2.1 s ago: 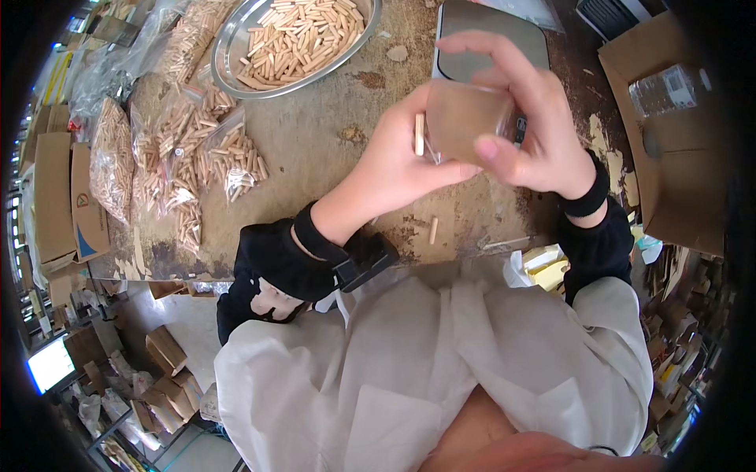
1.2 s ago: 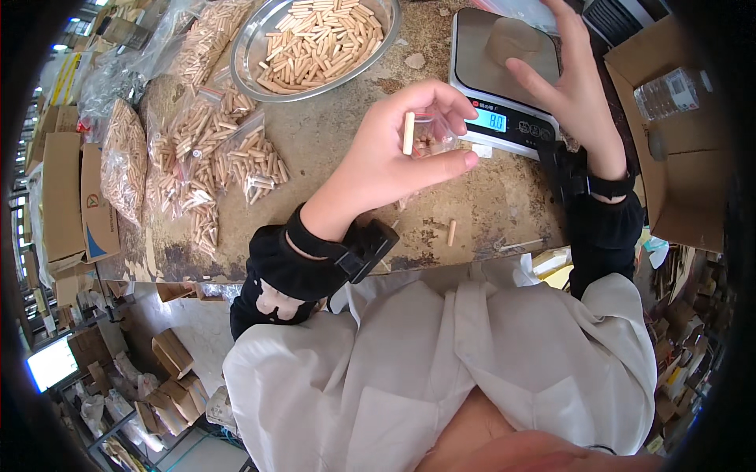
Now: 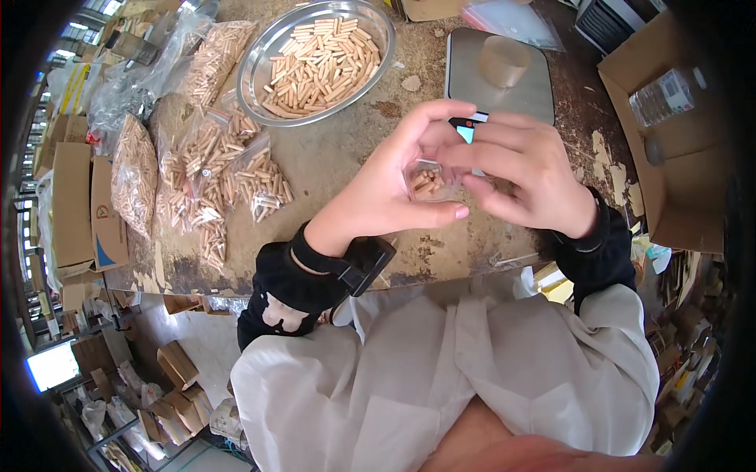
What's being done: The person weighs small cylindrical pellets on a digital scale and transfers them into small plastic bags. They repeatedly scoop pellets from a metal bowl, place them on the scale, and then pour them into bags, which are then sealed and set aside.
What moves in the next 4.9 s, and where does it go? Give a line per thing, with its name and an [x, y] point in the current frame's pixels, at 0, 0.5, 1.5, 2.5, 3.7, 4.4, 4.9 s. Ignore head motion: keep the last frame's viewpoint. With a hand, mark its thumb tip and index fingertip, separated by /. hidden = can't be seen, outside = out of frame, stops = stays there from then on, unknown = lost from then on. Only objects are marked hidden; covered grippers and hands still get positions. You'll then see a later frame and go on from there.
small clear zip bag: [430, 181] [463, 158] [447, 160] hidden hidden hidden hidden
left hand: [467, 216]/[471, 110] [461, 179]/[446, 155] [420, 137]/[423, 142] [464, 184]/[461, 170] [551, 227]/[540, 209] [554, 231]/[538, 221] [354, 14]/[347, 25]
right hand: [470, 184]/[459, 168] [473, 182]/[483, 164] [483, 162]/[500, 163] [530, 77]/[529, 97] [520, 87]/[533, 100] [532, 82]/[545, 94] [522, 97]/[526, 27]

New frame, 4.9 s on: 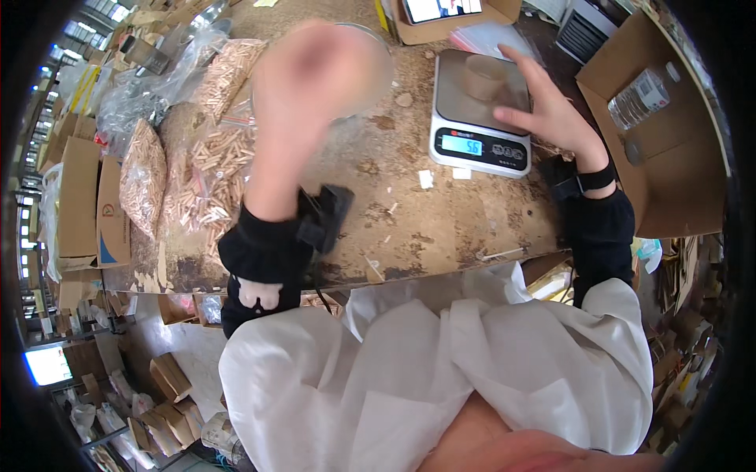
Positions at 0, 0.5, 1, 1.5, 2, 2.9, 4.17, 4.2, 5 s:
small translucent plastic cup: [484, 78] [422, 54] [362, 78] [351, 81] [337, 67] [491, 74] [482, 92] [482, 92] [465, 106]
portion of wooden pellets: hidden hidden hidden [344, 68] [338, 49] [492, 64] [483, 82] [483, 82] [473, 95]
left hand: [356, 40]/[350, 49] [303, 102]/[297, 80] [325, 128]/[304, 105] [328, 85]/[324, 69] [323, 39]/[326, 22] [297, 56]/[298, 51] [306, 59]/[308, 52] [309, 57]/[311, 50] [500, 98]/[509, 67]
right hand: [500, 108]/[502, 46] [435, 76]/[409, 17] [381, 92]/[355, 72] [349, 102]/[331, 62] [322, 80]/[319, 28] [492, 92]/[477, 43] [526, 73]/[528, 41] [527, 68]/[530, 37] [481, 129]/[485, 68]

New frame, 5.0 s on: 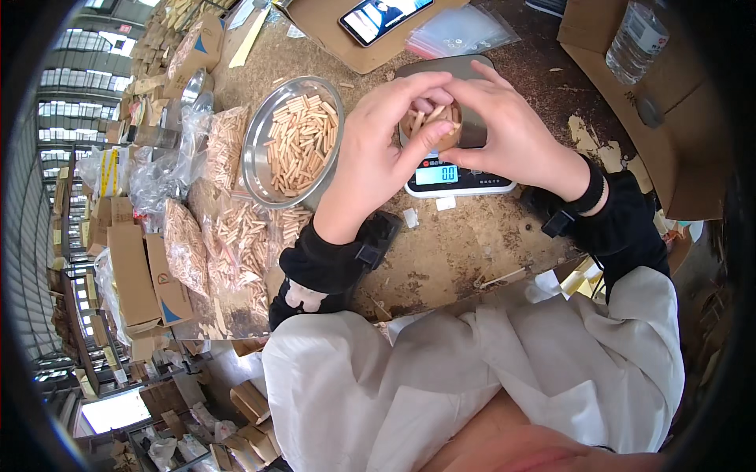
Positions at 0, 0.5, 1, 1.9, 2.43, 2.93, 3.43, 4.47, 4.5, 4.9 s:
small translucent plastic cup: [432, 127] [455, 99] stops
small clear zip bag: hidden hidden hidden hidden hidden hidden [432, 127] [442, 220] [442, 220] [436, 215]
portion of wooden pellets: [432, 117] [454, 89] stops
left hand: [448, 123]/[446, 83] [318, 103]/[309, 92] [318, 147]/[317, 140] [317, 146]/[318, 141] [293, 112]/[300, 108] [354, 180]/[365, 178] [395, 184]/[404, 163] [462, 278]/[431, 266] [462, 276]/[434, 267] [413, 212]/[393, 237]
right hand: [451, 152]/[431, 86] [462, 117]/[444, 47] [505, 60]/[486, 38] [519, 34]/[508, 25] [528, 52]/[500, 45] [518, 54]/[524, 54] [485, 113]/[481, 103] [455, 248]/[445, 250] [456, 249]/[448, 250] [463, 224]/[464, 226]

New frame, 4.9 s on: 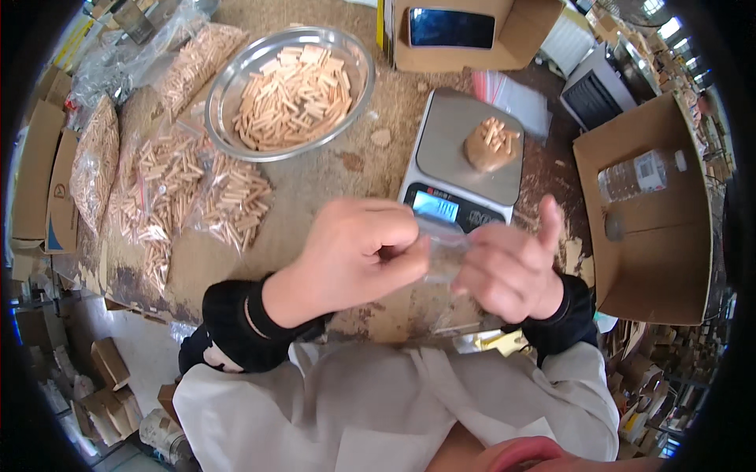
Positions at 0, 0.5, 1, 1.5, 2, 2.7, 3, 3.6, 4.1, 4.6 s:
small translucent plastic cup: [490, 146] [490, 146] [485, 152] [459, 266] [462, 257] [492, 146] stops
small clear zip bag: [442, 253] [412, 259] [400, 216] [421, 260] [427, 266] [317, 193] [359, 204] [422, 283] [422, 272] [420, 280]
single wooden pellet: hidden hidden hidden hidden hidden [429, 265] [429, 265] [422, 282] hidden hidden
portion of wooden pellets: [497, 137] [497, 137] [489, 140] [424, 252] [422, 269] [323, 197] [352, 210] hidden hidden hidden
left hand: [419, 241]/[386, 260] [430, 283]/[437, 227] [406, 231]/[411, 187] [435, 288]/[444, 237] [449, 295]/[464, 243] [364, 203]/[353, 98] [384, 214]/[382, 106] [439, 280]/[454, 185] [432, 283]/[443, 165] [428, 295]/[444, 171]
right hand: [460, 271]/[466, 274] [476, 285]/[489, 257] [471, 181]/[498, 95] [449, 305]/[441, 184] [469, 301]/[455, 167] [487, 175]/[501, 113] [446, 254]/[450, 249] [440, 286]/[442, 261] [445, 258]/[436, 238] [438, 267]/[422, 245]

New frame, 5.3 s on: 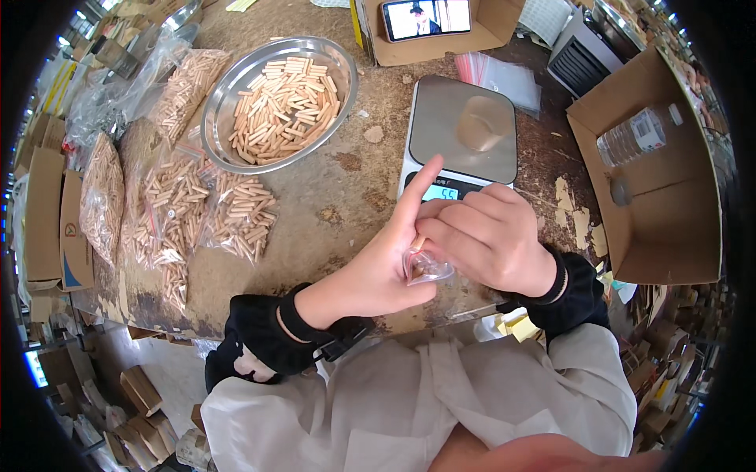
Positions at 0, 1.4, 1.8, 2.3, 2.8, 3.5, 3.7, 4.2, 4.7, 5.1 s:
small clear zip bag: [426, 265] [426, 260] [446, 239] [425, 234] [446, 241] [454, 277] [454, 295] [375, 232] hidden hidden
portion of wooden pellets: hidden hidden [428, 252] [416, 249] [439, 259] [407, 253] [397, 250] [370, 245] hidden hidden
left hand: [431, 283]/[435, 159] [431, 271]/[441, 153] [441, 238]/[437, 231] [414, 214]/[418, 212] [416, 226]/[420, 221] [434, 284]/[427, 283] [437, 289]/[430, 290] [332, 201]/[341, 203] [117, 152]/[117, 150] [251, 129]/[224, 108]
right hand: [441, 248]/[431, 224] [435, 277]/[449, 253] [453, 264]/[482, 239] [455, 253]/[459, 242] [495, 236]/[506, 215] [447, 281]/[456, 272] [451, 286]/[459, 281] [463, 263]/[487, 262] [486, 208]/[496, 202] [468, 144]/[495, 71]

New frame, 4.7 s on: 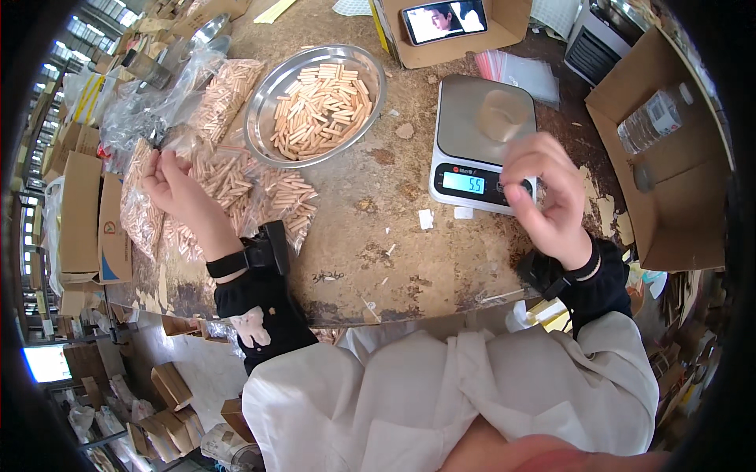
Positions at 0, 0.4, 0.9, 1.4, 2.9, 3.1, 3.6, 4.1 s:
small translucent plastic cup: [503, 116] [498, 116] [491, 123] [379, 87] [354, 95] [457, 98] [486, 123] [486, 123]
portion of wooden pellets: hidden hidden hidden hidden [351, 80] [459, 84] [489, 110] [489, 110]
left hand: [164, 151]/[163, 150] [290, 131]/[264, 112] [266, 129]/[238, 109] [263, 121]/[237, 93] [264, 122]/[236, 100] [261, 126]/[232, 105] [253, 130]/[225, 114] [252, 141]/[222, 130]
right hand: [506, 190]/[515, 183] [491, 136]/[508, 66] [483, 141]/[494, 67] [398, 94]/[370, 75] [369, 113]/[350, 68] [476, 122]/[452, 67] [542, 77]/[533, 49] [539, 102]/[536, 80]

